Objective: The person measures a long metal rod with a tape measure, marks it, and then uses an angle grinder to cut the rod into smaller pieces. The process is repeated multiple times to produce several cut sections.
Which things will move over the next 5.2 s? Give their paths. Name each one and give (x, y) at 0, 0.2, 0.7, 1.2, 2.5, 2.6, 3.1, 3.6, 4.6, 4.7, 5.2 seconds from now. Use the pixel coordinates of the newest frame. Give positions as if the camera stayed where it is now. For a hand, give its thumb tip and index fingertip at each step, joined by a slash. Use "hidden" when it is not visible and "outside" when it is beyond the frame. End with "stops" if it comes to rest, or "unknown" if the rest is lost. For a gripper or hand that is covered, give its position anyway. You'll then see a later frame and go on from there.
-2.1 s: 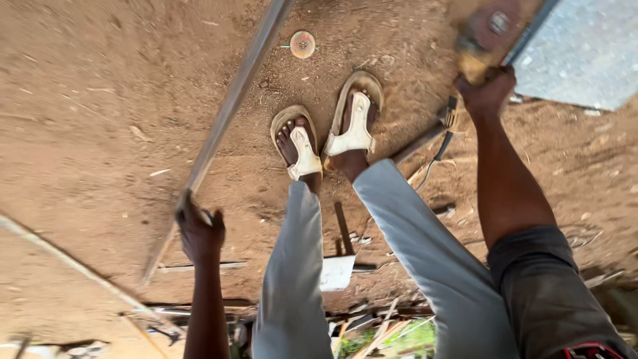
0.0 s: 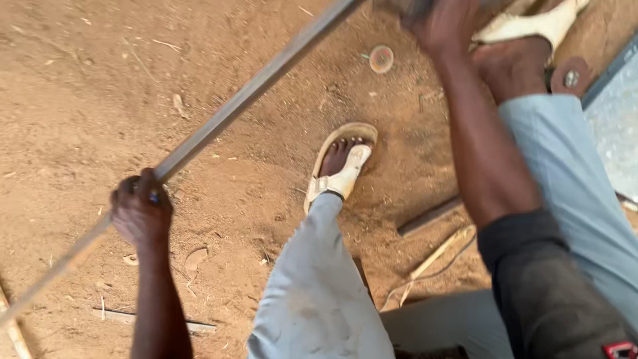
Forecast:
long square metal rod: (194, 145) (178, 135) (172, 123) (225, 114) stops
large hexagonal metal nut: hidden (411, 15) (394, 50) (391, 56) (383, 77) stops
white tape measure: (154, 196) hidden hidden hidden (266, 183) (281, 169) (319, 111) (324, 98) (291, 110) (290, 108) (288, 105)
left hand: (148, 179)/(148, 174) (120, 179)/(123, 171) (109, 143)/(113, 135) (123, 151)/(115, 136) (273, 172)/(271, 168) (291, 165)/(289, 160) (339, 102)/(338, 97) (335, 89)/(332, 82) (295, 88)/(293, 88) stops
right hand: (409, 12)/outside (375, 54)/(393, 28) (366, 116)/(380, 90) (373, 102)/(373, 87) outside/(637, 80) (593, 60)/(584, 62) (590, 16)/(577, 23) (571, 45)/(556, 52) (383, 77)/(385, 76) stops

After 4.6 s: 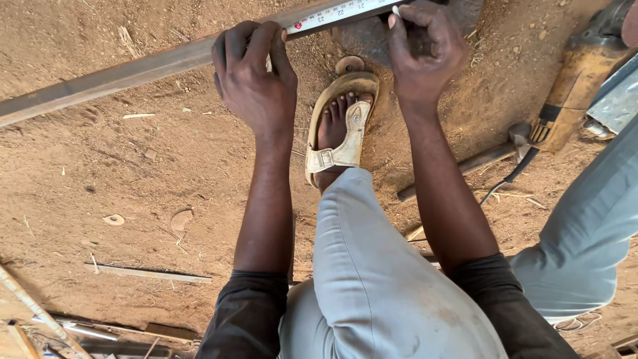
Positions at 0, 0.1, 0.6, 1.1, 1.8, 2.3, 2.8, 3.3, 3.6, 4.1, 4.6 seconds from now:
yellow angle grinder: (580, 80) (580, 80) (580, 80) (580, 80) (580, 80) (579, 76) (582, 127) (527, 211) (533, 198) (576, 212) (550, 147)
long square metal rod: (189, 57) (189, 57) (189, 57) (189, 57) (189, 57) (189, 57) (189, 57) (189, 57) (226, 43) (239, 65) (241, 69)
white tape measure: (271, 58) (270, 56) (267, 52) (271, 54) (268, 58) (279, 77) (222, 173) (215, 157) (211, 149) stops
small white chalk piece: hidden hidden hidden hidden (454, 86) (453, 99) stops
left hand: (275, 27)/(273, 27) (275, 24)/(273, 24) (274, 26)/(273, 27) (279, 28)/(273, 33) (275, 26)/(274, 28) (300, 59)/(297, 61) (249, 177)/(216, 155) (231, 136)/(191, 123) (211, 66)/(187, 34) (325, 64)/(311, 24) (411, 202)/(439, 152)
right hand: (398, 12)/(401, 11) (396, 10)/(399, 10) (398, 12)/(399, 17) (390, 21)/(395, 19) (455, 94)/(456, 87) (548, 88)/(605, 63) (538, 132)/(582, 101) (496, 208)/(515, 165) (494, 196)/(499, 157) (533, 211)/(545, 163) (520, 135)/(520, 88)

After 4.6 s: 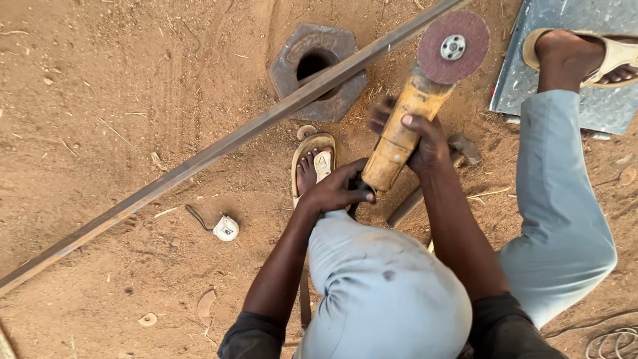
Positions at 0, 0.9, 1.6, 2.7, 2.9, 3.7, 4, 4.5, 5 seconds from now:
yellow angle grinder: (415, 115) (446, 83) (438, 78) (439, 74) (437, 71) (436, 69) (438, 68) (440, 73) (439, 73)
long square metal rod: (229, 143) (221, 148) (222, 145) (222, 147) (218, 148) stops
left hand: (376, 200)/(382, 159) (291, 114)/(266, 119) stops
right hand: (407, 120)/(400, 97) (434, 102)/(445, 74) (427, 96)/(437, 69) (428, 93)/(443, 65) (425, 92)/(438, 62) (424, 90)/(436, 55) (428, 91)/(440, 56) (429, 94)/(443, 60) (426, 96)/(439, 64)

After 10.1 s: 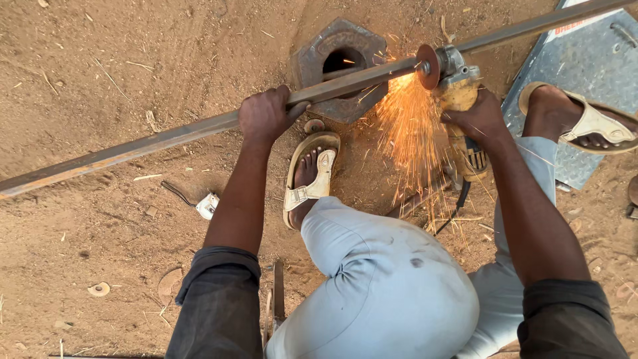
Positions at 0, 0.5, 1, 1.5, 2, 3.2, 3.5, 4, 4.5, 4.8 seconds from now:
yellow angle grinder: (459, 98) (461, 83) (460, 94) (460, 106) (461, 106) (465, 102) (466, 98) (450, 151) (423, 146) (419, 147)
left hand: (309, 107)/(282, 106) (310, 108)/(282, 106) (310, 108)/(285, 106) (310, 112)/(284, 105) (310, 111)/(283, 104) (310, 110)/(283, 105) (310, 111)/(283, 104) (313, 113)/(291, 94) (381, 187)/(376, 179) (380, 198)/(376, 182)
right hand: (444, 118)/(456, 96) (447, 105)/(457, 85) (444, 112)/(456, 87) (446, 126)/(460, 104) (446, 124)/(456, 102) (450, 119)/(460, 99) (454, 118)/(462, 100) (440, 156)/(435, 146) (410, 149)/(404, 139) (408, 151)/(401, 139)

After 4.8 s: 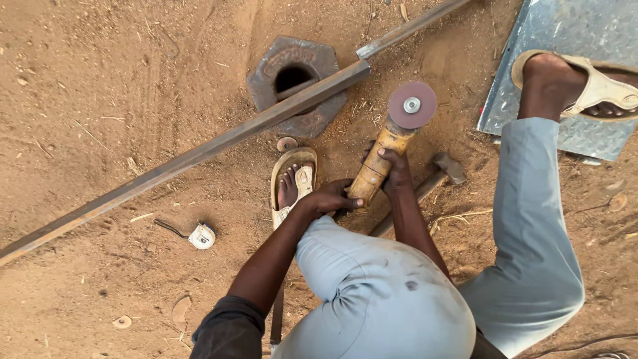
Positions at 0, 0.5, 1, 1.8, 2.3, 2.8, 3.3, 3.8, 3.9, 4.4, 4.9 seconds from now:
yellow angle grinder: (387, 150) (387, 147) (418, 127) (413, 131) stops
long square metal rod: (189, 159) (189, 159) (192, 157) (192, 156) (192, 142) (173, 153) (190, 143) stops
white tape measure: (201, 236) (201, 236) (201, 236) (201, 236) (201, 236) (201, 236) (202, 234) (228, 218) (258, 206) (273, 171) (224, 150)
small white chalk piece: (373, 146) (373, 146) (373, 146) (373, 146) (373, 146) (373, 146) (375, 145) (363, 158) (327, 169) (381, 128) (444, 80)
left hand: (364, 205)/(363, 187) (365, 204)/(358, 179) (252, 141)/(219, 123) (259, 141)/(228, 93) (200, 163)/(176, 134) (192, 148)/(185, 137) (208, 227)/(181, 221) (229, 213)/(226, 202) (258, 197)/(253, 183) (281, 170)/(270, 157) (233, 141)/(228, 140)
right hand: (382, 153)/(377, 141) (372, 148)/(387, 141) (399, 132)/(420, 128) (396, 134)/(417, 130) (399, 135)/(417, 129) (399, 130)/(421, 126) (373, 148)/(376, 144) (350, 157)/(351, 154) (333, 165)/(329, 160) (362, 130)/(353, 128) (459, 59)/(449, 67)

